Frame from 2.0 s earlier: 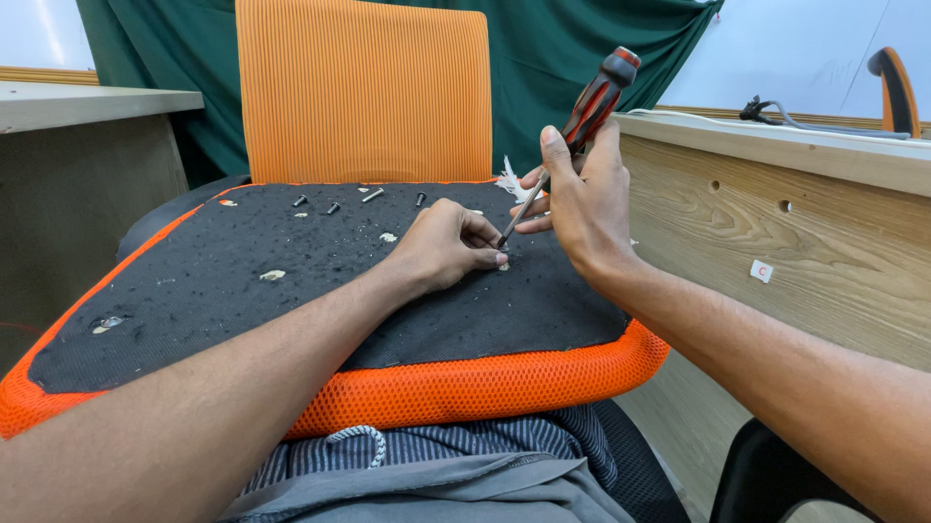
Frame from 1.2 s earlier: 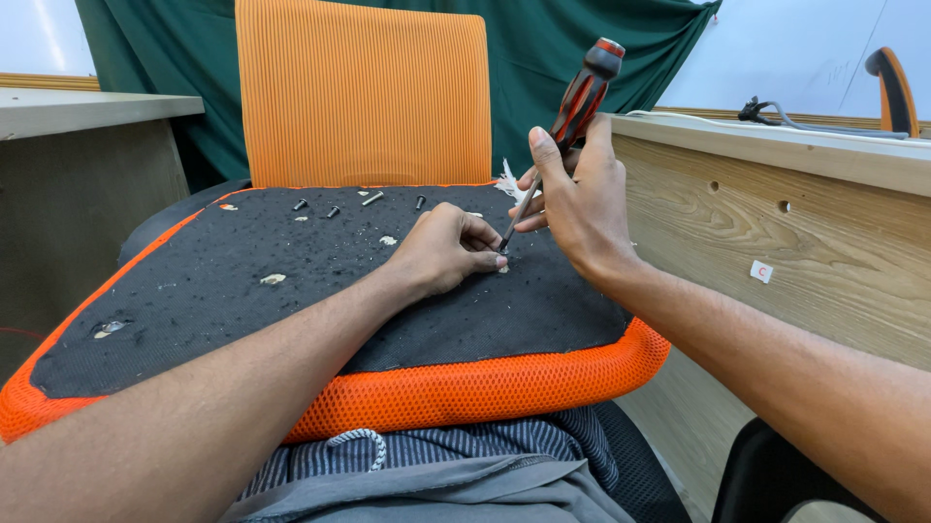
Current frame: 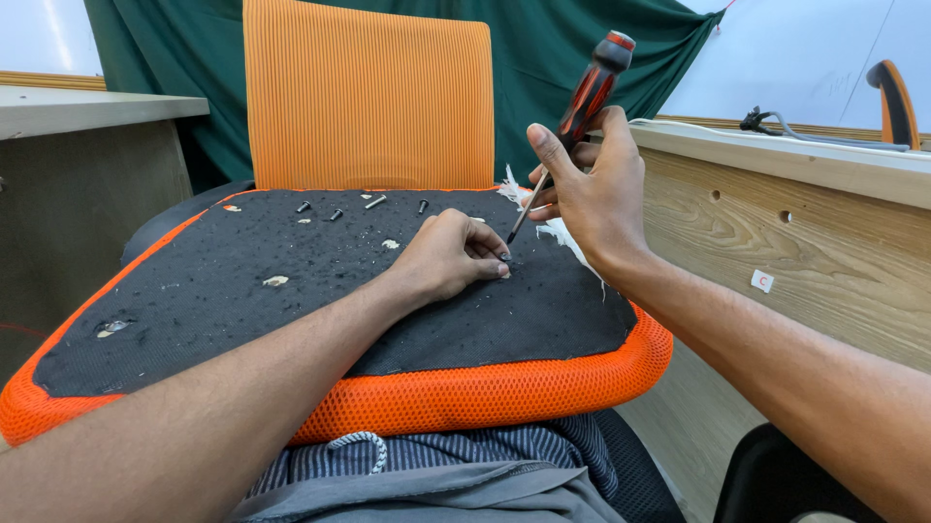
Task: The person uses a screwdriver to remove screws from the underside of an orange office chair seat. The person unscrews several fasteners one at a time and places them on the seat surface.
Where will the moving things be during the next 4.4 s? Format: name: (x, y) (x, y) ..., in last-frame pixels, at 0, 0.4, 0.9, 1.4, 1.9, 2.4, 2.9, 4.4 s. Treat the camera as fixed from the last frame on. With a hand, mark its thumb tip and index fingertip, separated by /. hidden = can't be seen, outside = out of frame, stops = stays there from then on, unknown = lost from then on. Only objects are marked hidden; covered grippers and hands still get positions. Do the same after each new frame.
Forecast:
red and black screwdriver: (569, 137) (557, 141) (547, 141) (538, 141) (534, 138) (541, 139) (541, 139) (559, 146)
right hand: (531, 129)/(567, 132) (521, 141)/(555, 139) (512, 149)/(549, 148) (522, 152)/(525, 154) (522, 145)/(513, 141) (518, 137)/(516, 134) (521, 138)/(521, 151) (538, 149)/(549, 157)

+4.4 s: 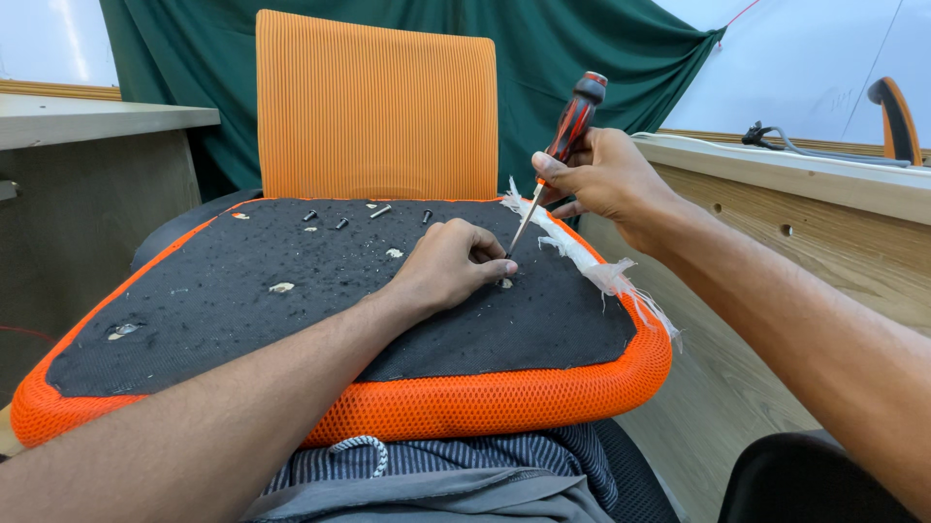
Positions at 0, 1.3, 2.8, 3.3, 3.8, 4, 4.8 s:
left hand: (512, 270)/(502, 267) (503, 280)/(500, 260) (502, 286)/(490, 280) stops
right hand: (536, 161)/(546, 169) (530, 167)/(536, 179) (533, 156)/(538, 155) (531, 160)/(526, 150) (530, 178)/(529, 163) (528, 174)/(537, 178) (528, 180)/(548, 190)

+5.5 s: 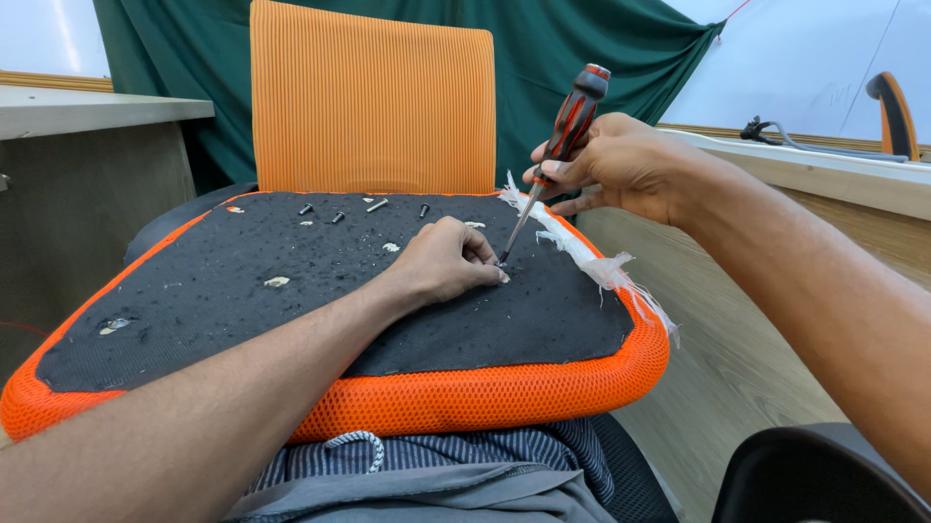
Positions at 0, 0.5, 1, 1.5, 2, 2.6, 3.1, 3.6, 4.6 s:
left hand: (499, 280)/(488, 277) (501, 282)/(489, 274) (500, 280)/(488, 275) (501, 282)/(488, 276) (500, 280)/(490, 275) (500, 281)/(490, 277) (499, 281)/(489, 278) (499, 283)/(489, 272) (492, 279)/(493, 256)
right hand: (535, 162)/(533, 159) (532, 171)/(553, 179) (536, 169)/(553, 175) (534, 161)/(536, 144) (527, 164)/(543, 145) (533, 162)/(561, 163) (533, 150)/(540, 135) (550, 118)/(578, 100) (552, 111)/(572, 88)

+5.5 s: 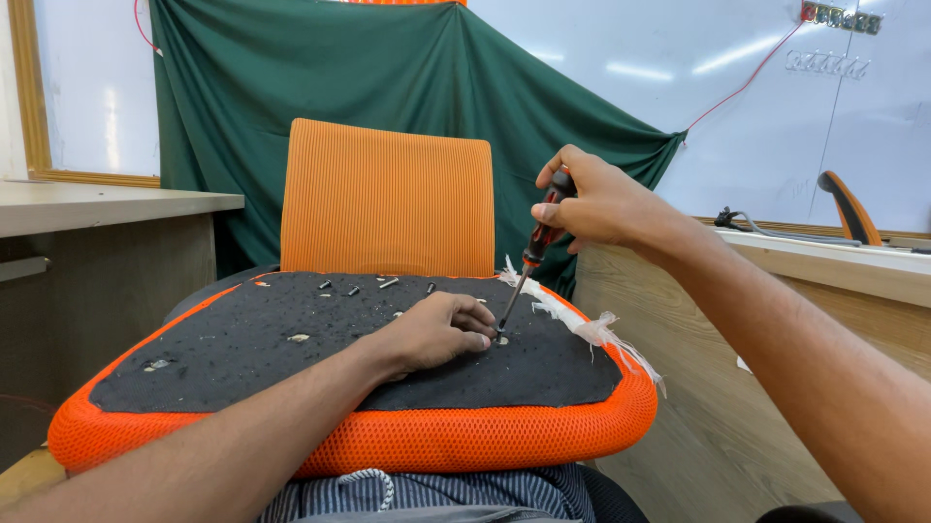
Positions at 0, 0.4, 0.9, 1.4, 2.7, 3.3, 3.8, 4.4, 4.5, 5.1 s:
left hand: (483, 343)/(490, 326) (481, 352)/(487, 335) (477, 342)/(483, 340) (481, 364)/(485, 332) stops
right hand: (531, 206)/(543, 188) (524, 221)/(539, 200) (530, 224)/(555, 211) (526, 213)/(545, 207) (528, 218)/(539, 203) (530, 200)/(554, 201) (527, 213)/(544, 203) (531, 203)/(548, 208) (534, 213)/(534, 207) (547, 219)/(575, 213)

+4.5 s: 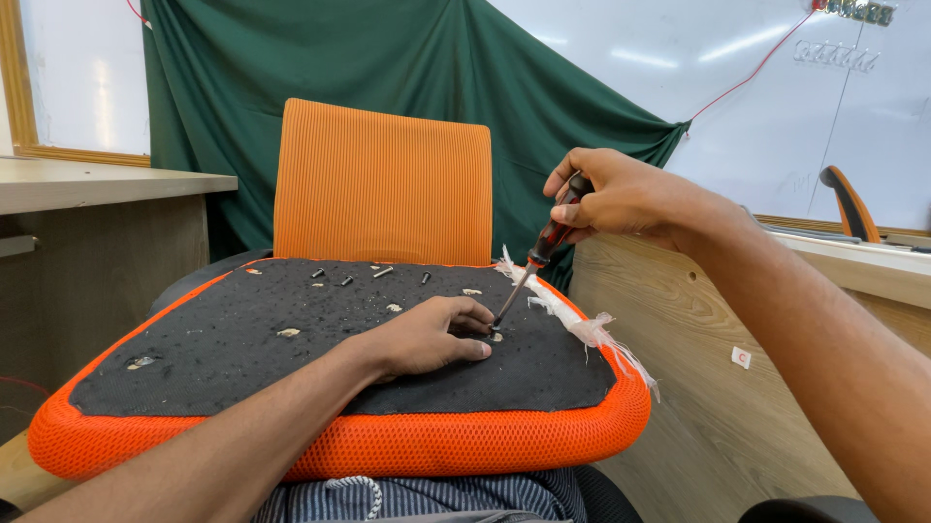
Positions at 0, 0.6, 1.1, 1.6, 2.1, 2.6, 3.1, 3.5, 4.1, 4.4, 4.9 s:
left hand: (486, 351)/(488, 320) (485, 353)/(488, 320) (486, 353)/(487, 322) (486, 352)/(488, 321) (487, 352)/(487, 321) (488, 351)/(488, 320) (485, 348)/(488, 318) (480, 349)/(487, 324) (478, 354)/(491, 339) stops
right hand: (542, 203)/(542, 197) (556, 209)/(584, 204) (547, 201)/(564, 201) (552, 207)/(565, 207) (550, 203)/(581, 203) (551, 205)/(563, 197) (550, 191)/(584, 198) (552, 198)/(581, 203) (553, 194)/(576, 205) (551, 190)/(564, 201) (548, 198)/(571, 197)

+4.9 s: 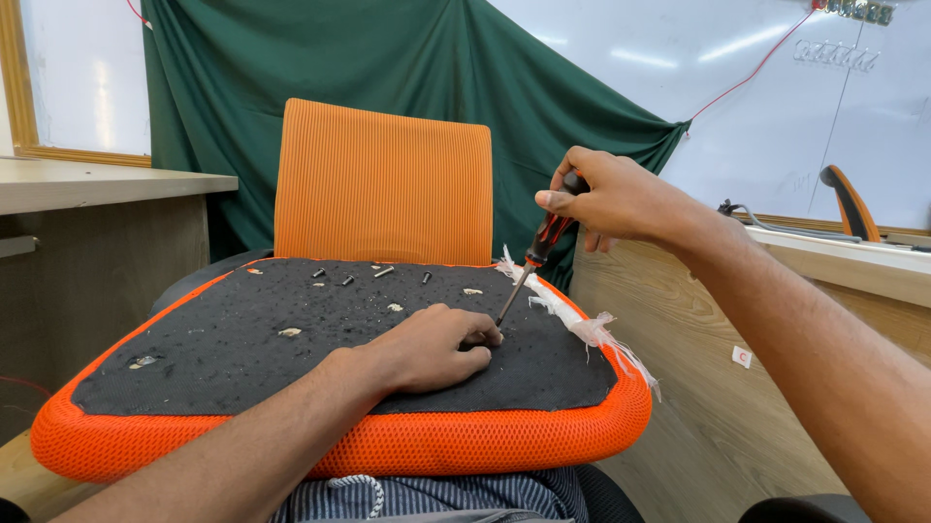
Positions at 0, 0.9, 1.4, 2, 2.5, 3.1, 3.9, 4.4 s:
right hand: (547, 198)/(570, 198) (544, 213)/(547, 198) (544, 202)/(564, 203) (540, 202)/(545, 195) (557, 197)/(583, 206) (542, 207)/(550, 194) (545, 211)/(557, 202) (546, 207)/(575, 201)

